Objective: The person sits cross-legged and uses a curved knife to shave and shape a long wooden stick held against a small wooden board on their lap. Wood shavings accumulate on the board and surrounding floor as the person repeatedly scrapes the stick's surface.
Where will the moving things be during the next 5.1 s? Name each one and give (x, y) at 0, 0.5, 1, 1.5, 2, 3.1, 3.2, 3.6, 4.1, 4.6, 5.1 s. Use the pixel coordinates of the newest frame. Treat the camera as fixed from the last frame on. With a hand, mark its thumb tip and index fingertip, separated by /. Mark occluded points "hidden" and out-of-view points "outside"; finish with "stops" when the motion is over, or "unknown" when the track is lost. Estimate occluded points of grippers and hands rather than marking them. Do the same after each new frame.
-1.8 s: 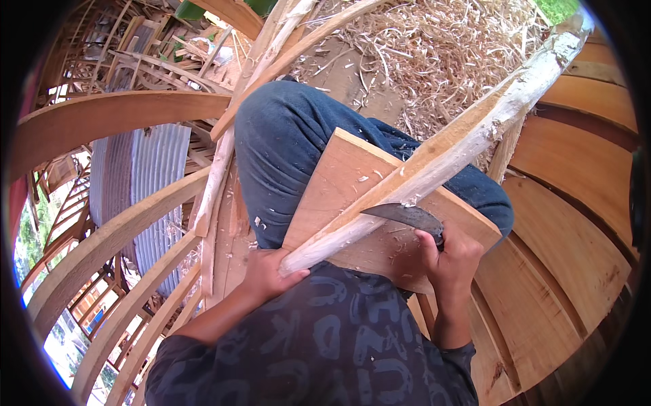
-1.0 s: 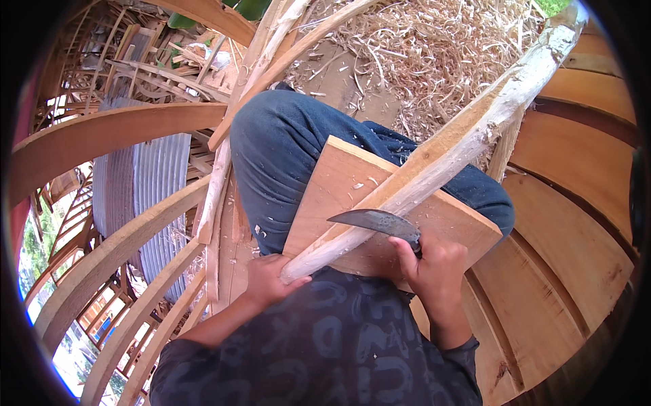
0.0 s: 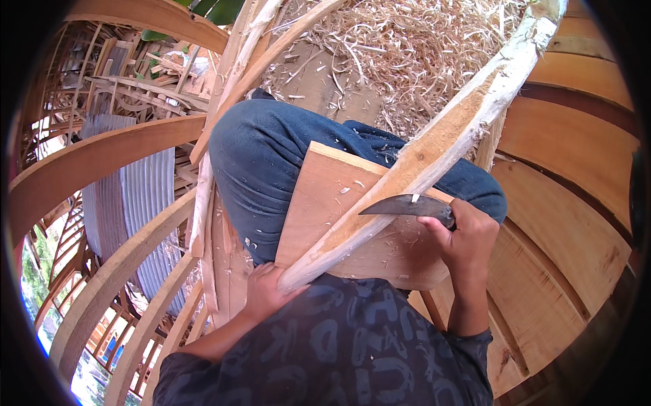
curved knife with dark handle: (422, 207) (413, 209) (514, 170) (467, 162) (462, 157) (452, 165) (451, 166) (536, 165) (538, 180) (477, 170) (451, 164)
long partly shaved wooden stick: (433, 152) (430, 155) (436, 146) (427, 145) (429, 142) (416, 137) (415, 136) (414, 136) (411, 131) (396, 121) (396, 122)
left hand: (306, 288)/(290, 277) (301, 289)/(288, 277) (303, 288)/(289, 276) (302, 288)/(288, 275) (298, 285)/(287, 272) (293, 284)/(283, 276) (293, 283)/(282, 276) (295, 281)/(281, 273) stops
right hand: (415, 219)/(455, 223) (416, 220)/(448, 232) (506, 178)/(503, 207) (458, 173)/(483, 196) (454, 175)/(474, 199) (441, 215)/(449, 198) (438, 216)/(447, 199) (497, 198)/(491, 190) (506, 215)/(495, 201) (479, 232)/(467, 221) (447, 213)/(436, 208)

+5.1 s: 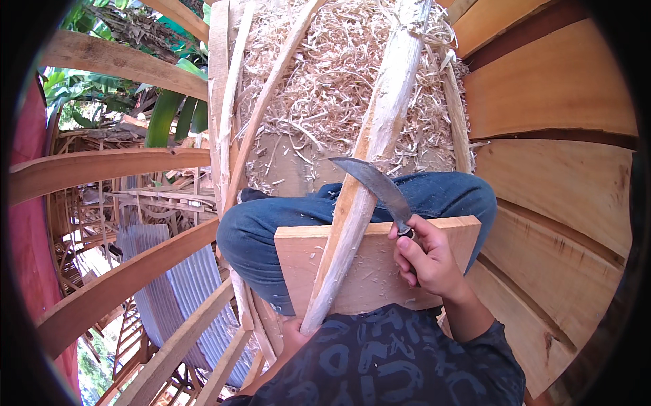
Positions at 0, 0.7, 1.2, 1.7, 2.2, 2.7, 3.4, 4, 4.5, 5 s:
curved knife with dark handle: (389, 197) (389, 200) (453, 177) (409, 195) (481, 178) (558, 176) (456, 206) (377, 265) (355, 303) (428, 214)
long partly shaved wooden stick: (368, 164) (386, 165) (397, 160) (414, 163) (404, 160) (417, 161) (390, 178) (365, 193) (375, 211) (383, 212)
left hand: (323, 325)/(315, 323) (325, 327)/(316, 325) (327, 328)/(317, 323) (327, 326)/(320, 321) (328, 330)/(320, 323) (330, 328)/(321, 323) (321, 330)/(300, 331) (326, 336)/(309, 333) stops
right hand: (399, 240)/(391, 238) (400, 248)/(390, 244) (431, 222)/(433, 214) (413, 243)/(412, 228) (455, 231)/(456, 211) (511, 210)/(517, 196) (443, 230)/(438, 236) (378, 284)/(405, 278) (360, 315)/(393, 308) (425, 241)/(445, 240)

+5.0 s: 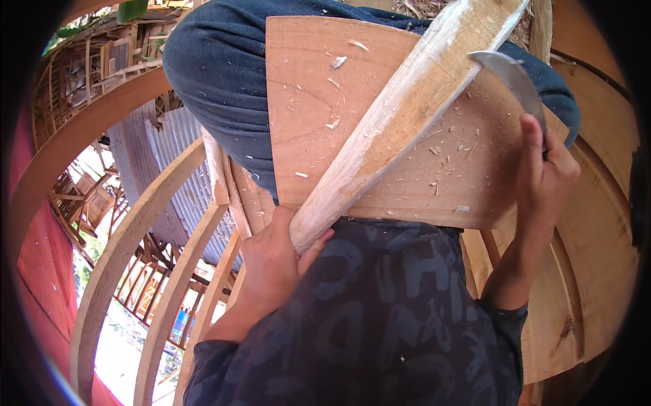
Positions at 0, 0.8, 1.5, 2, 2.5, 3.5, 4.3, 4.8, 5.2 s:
curved knife with dark handle: (523, 89) (538, 104) (442, 145) (412, 162) (452, 115) (497, 34) (509, 45) (451, 78) (486, 44)
long partly shaved wooden stick: (453, 59) (461, 48) (463, 49) (464, 52) (456, 41) (468, 29) (465, 27) (456, 30) (453, 18)
left hand: (331, 233)/(298, 221) (335, 229)/(302, 212) (340, 222)/(309, 206) (340, 218)/(311, 200) (336, 219)/(309, 202) (338, 218)/(310, 200) (341, 215)/(314, 197) (337, 213)/(316, 188) (334, 208)/(316, 185)
right hand: (515, 123)/(529, 137) (521, 132)/(535, 160) (445, 161)/(491, 175) (422, 179)/(474, 193) (465, 139)/(505, 170) (490, 65)/(534, 119) (511, 71)/(537, 113) (463, 100)/(502, 129) (503, 67)/(519, 105)

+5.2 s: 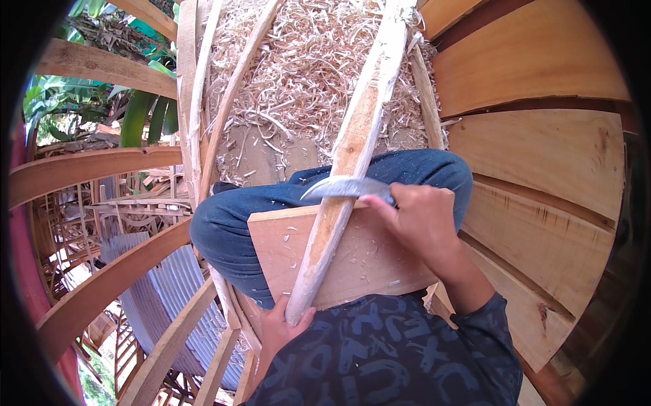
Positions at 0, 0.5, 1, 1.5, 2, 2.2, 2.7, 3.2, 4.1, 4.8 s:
curved knife with dark handle: (358, 188) (342, 186) (342, 247) (362, 178) (378, 170) (365, 191) (360, 200) (359, 199) (355, 217) (359, 213)
long partly shaved wooden stick: (352, 157) (341, 148) (331, 157) (328, 157) (344, 154) (347, 143) (356, 122) (365, 122) (375, 130) (367, 130)
left hand: (312, 311)/(298, 300) (303, 313)/(291, 303) (279, 325)/(274, 323) (282, 324)/(273, 315) (284, 323)/(275, 316) (286, 322)/(276, 315) (288, 320)/(279, 309) (293, 319)/(282, 309) (286, 321)/(282, 305) (282, 319)/(283, 308)
right hand: (365, 202)/(397, 207) (355, 190)/(387, 194) (369, 260)/(368, 251) (384, 208)/(377, 201) (385, 218)/(381, 208) (384, 233)/(380, 218) (374, 244)/(372, 231) (376, 245)/(375, 227) (378, 258)/(370, 237) (376, 258)/(365, 248)

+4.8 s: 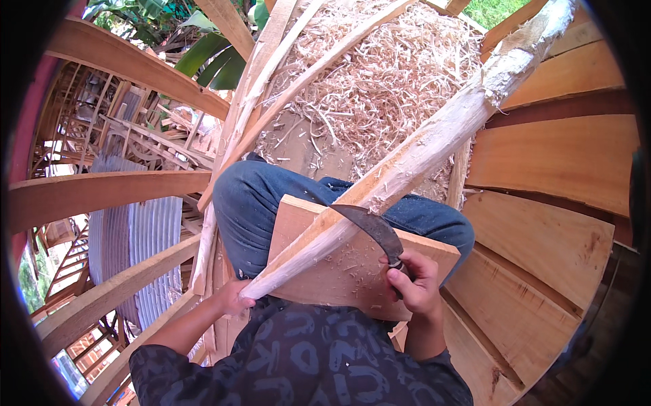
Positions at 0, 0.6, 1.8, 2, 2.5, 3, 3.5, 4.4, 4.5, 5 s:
curved knife with dark handle: (381, 232) (371, 230) (364, 223) (363, 217) (350, 213) (353, 214) (360, 205) (338, 223) (340, 217) (345, 214)
long partly shaved wooden stick: (403, 170) (407, 165) (403, 159) (395, 153) (389, 155) (387, 157) (365, 148) (372, 152) stops
right hand: (381, 275)/(374, 264) (373, 276)/(368, 265) (355, 258)/(368, 241) (356, 250)/(367, 231) (339, 256)/(343, 264) (344, 243)/(354, 249) (347, 260)/(353, 272) (342, 264)/(348, 274) (339, 261)/(344, 272) (339, 264)/(340, 276)

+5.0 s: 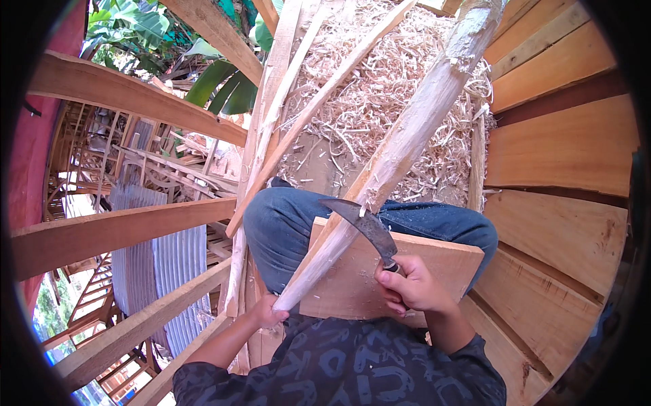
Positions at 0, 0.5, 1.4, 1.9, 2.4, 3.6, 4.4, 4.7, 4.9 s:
curved knife with dark handle: (374, 231) (372, 225) (368, 219) (371, 230) (367, 219) (375, 216) (353, 246) (377, 216) (422, 205)
right hand: (373, 279)/(374, 290) (368, 270)/(370, 283) (372, 259)/(371, 277) (366, 275)/(368, 282) (374, 256)/(369, 272) (374, 257)/(374, 262) (360, 279)/(368, 277) (373, 254)/(379, 255) (391, 247)/(401, 245)

